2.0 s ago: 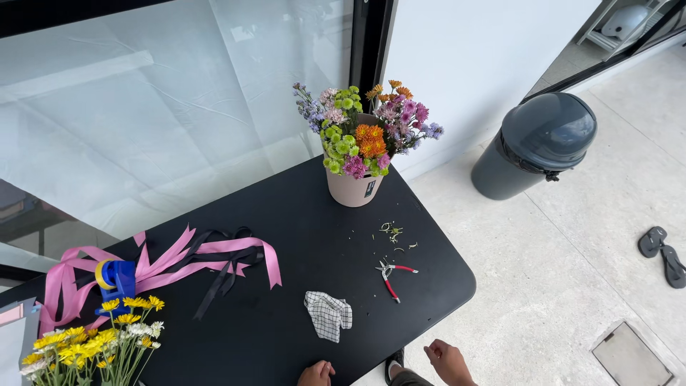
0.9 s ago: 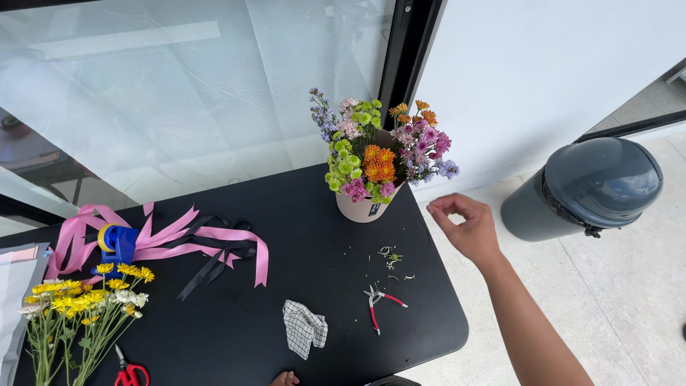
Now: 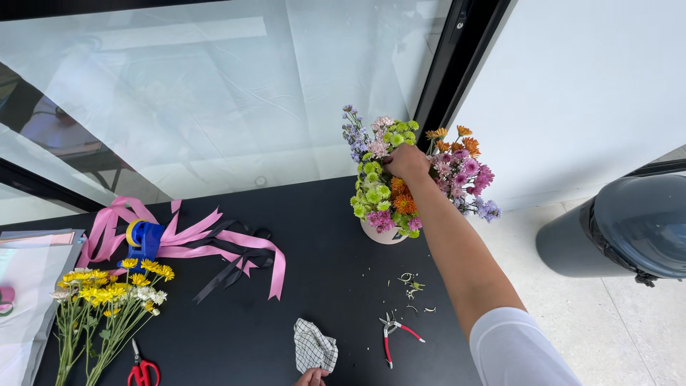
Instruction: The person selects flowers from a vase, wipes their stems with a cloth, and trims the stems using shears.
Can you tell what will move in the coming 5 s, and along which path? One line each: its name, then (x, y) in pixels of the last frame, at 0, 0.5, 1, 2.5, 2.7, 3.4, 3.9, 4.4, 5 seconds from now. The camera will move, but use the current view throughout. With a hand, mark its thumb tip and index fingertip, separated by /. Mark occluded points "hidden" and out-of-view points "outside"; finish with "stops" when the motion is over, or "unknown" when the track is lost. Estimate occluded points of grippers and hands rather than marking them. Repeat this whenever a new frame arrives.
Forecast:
pale pink chrysanthemum stem: (381, 151) (384, 150) (403, 132) (389, 121) (394, 122) (394, 123) (391, 124) (394, 124) (393, 112)
right hand: (391, 168)/(390, 167) (388, 162)/(392, 163) (403, 135)/(409, 137) (407, 144)/(403, 136) (394, 152)/(392, 146) (395, 152)/(394, 147) (413, 138)/(410, 132) (411, 153)/(407, 146) (415, 148)/(407, 130)

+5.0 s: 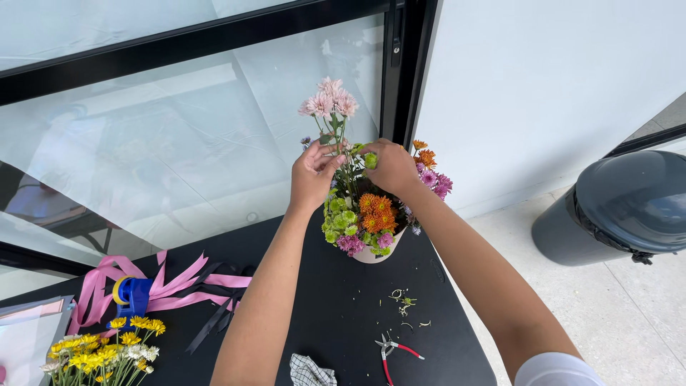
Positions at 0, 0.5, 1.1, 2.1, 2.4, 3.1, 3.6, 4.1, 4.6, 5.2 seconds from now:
pale pink chrysanthemum stem: (336, 142) (312, 124) (322, 339) outside outside outside outside outside outside outside
left hand: (343, 157)/(335, 137) (332, 146)/(320, 123) (405, 378)/(391, 308) outside outside outside outside outside outside outside
right hand: (371, 169)/(361, 153) (332, 161)/(321, 157) (396, 342)/(389, 330) outside outside outside outside outside outside outside

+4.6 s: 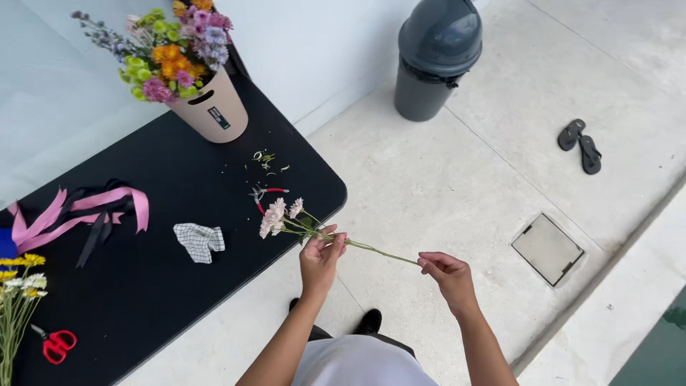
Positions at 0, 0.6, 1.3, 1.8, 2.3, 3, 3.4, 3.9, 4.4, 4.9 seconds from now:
pale pink chrysanthemum stem: (318, 233) (139, 293) (36, 350) outside outside (12, 288) (2, 283) outside outside outside
white checkered cloth: (199, 241) (199, 241) (199, 241) (200, 246) (164, 239) (143, 239) (136, 237) (133, 260) (136, 268) (132, 216)
left hand: (342, 237)/(335, 228) (167, 288)/(159, 273) (85, 313)/(90, 307) (64, 299)/(68, 297) (61, 265)/(66, 264) (73, 252)/(75, 254) (68, 253)/(72, 253) (43, 247)/(50, 248) (40, 251)/(45, 254) (27, 248)/(28, 251)
right hand: (421, 263)/(422, 255) (260, 281)/(254, 283) (164, 258)/(164, 261) (204, 252)/(207, 237) (158, 232)/(149, 216) (116, 228)/(121, 219) (106, 237)/(101, 230) (92, 243)/(90, 238) (81, 245)/(74, 242) (68, 223)/(62, 212)

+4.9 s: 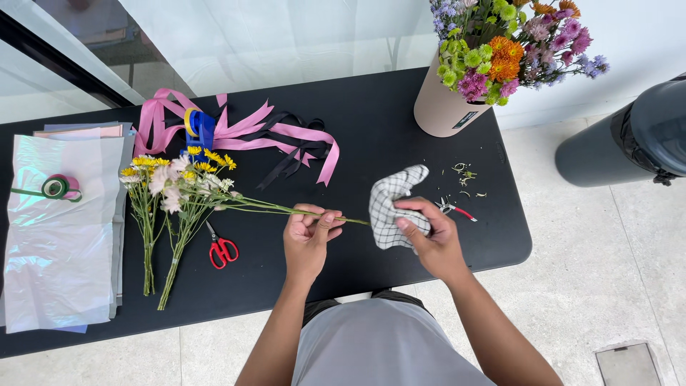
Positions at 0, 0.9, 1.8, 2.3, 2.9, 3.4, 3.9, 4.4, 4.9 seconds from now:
pale pink chrysanthemum stem: (249, 205) (213, 192) (275, 209) (319, 211) (347, 212) (371, 208) (373, 207) (368, 212) (363, 213)
white checkered cloth: (394, 208) (391, 246) (388, 231) stops
red-handled pruning shears: (452, 211) (452, 211) (452, 211) (447, 216) (462, 225) (468, 228) (472, 227) (463, 228) (461, 226)
left hand: (330, 213)/(324, 213) (297, 195)/(290, 197) (340, 209)/(335, 208) (379, 214)/(372, 214) (399, 212)/(392, 213) (410, 209)/(404, 213) (412, 211)/(405, 214) (409, 214)/(402, 217) (406, 216)/(400, 217)
right hand: (395, 221)/(394, 207) (404, 235)/(398, 231) (447, 238)/(460, 223) (443, 236)/(460, 209) (452, 238)/(450, 227) (459, 237)/(459, 227) (463, 237)/(462, 229) (457, 238)/(457, 233) (452, 232)/(460, 225)

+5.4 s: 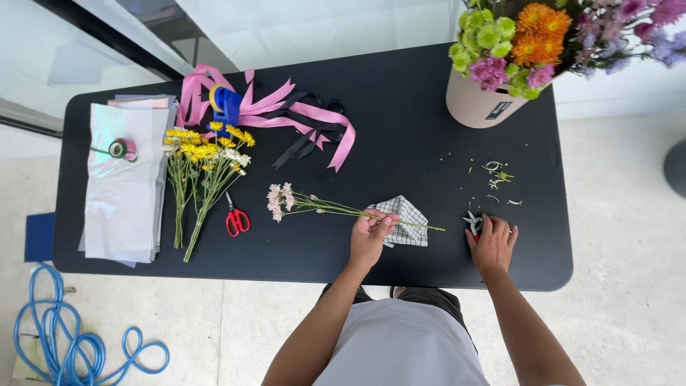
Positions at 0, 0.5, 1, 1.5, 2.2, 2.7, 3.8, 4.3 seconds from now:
pale pink chrysanthemum stem: (332, 209) (289, 206) (311, 194) (312, 191) (258, 198) (251, 182) stops
left hand: (390, 217)/(384, 216) (350, 227)/(353, 220) (330, 245)/(334, 239) (303, 269)/(309, 262) (275, 262)/(274, 256) (267, 249)/(265, 243) (337, 272)/(342, 270) (362, 244)/(364, 245)
right hand: (465, 232)/(485, 215) (459, 212)/(465, 198) (327, 237)/(324, 206) (306, 232)/(306, 222) (264, 224)/(268, 221) (269, 228)/(276, 218) (420, 327)/(421, 326) (461, 256)/(461, 265)

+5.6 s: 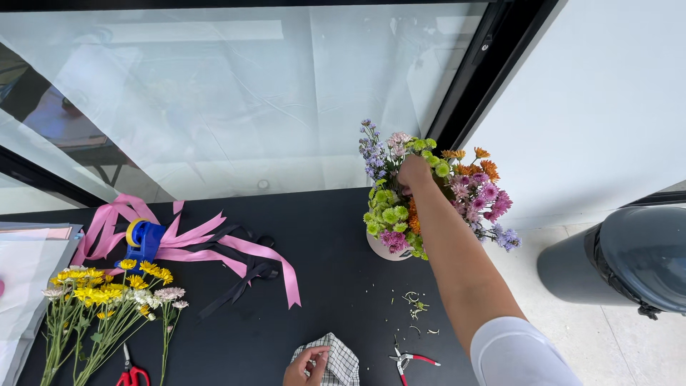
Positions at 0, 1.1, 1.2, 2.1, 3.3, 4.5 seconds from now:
pale pink chrysanthemum stem: (400, 152) (415, 136) (424, 126) (501, 101) outside outside
left hand: (326, 352)/(330, 350) (336, 340)/(341, 334) (338, 336)/(343, 332) (400, 294)/(404, 269) outside outside
right hand: (406, 176)/(415, 169) (415, 147)/(415, 149) (425, 136)/(427, 139) (500, 124)/(505, 124) outside outside

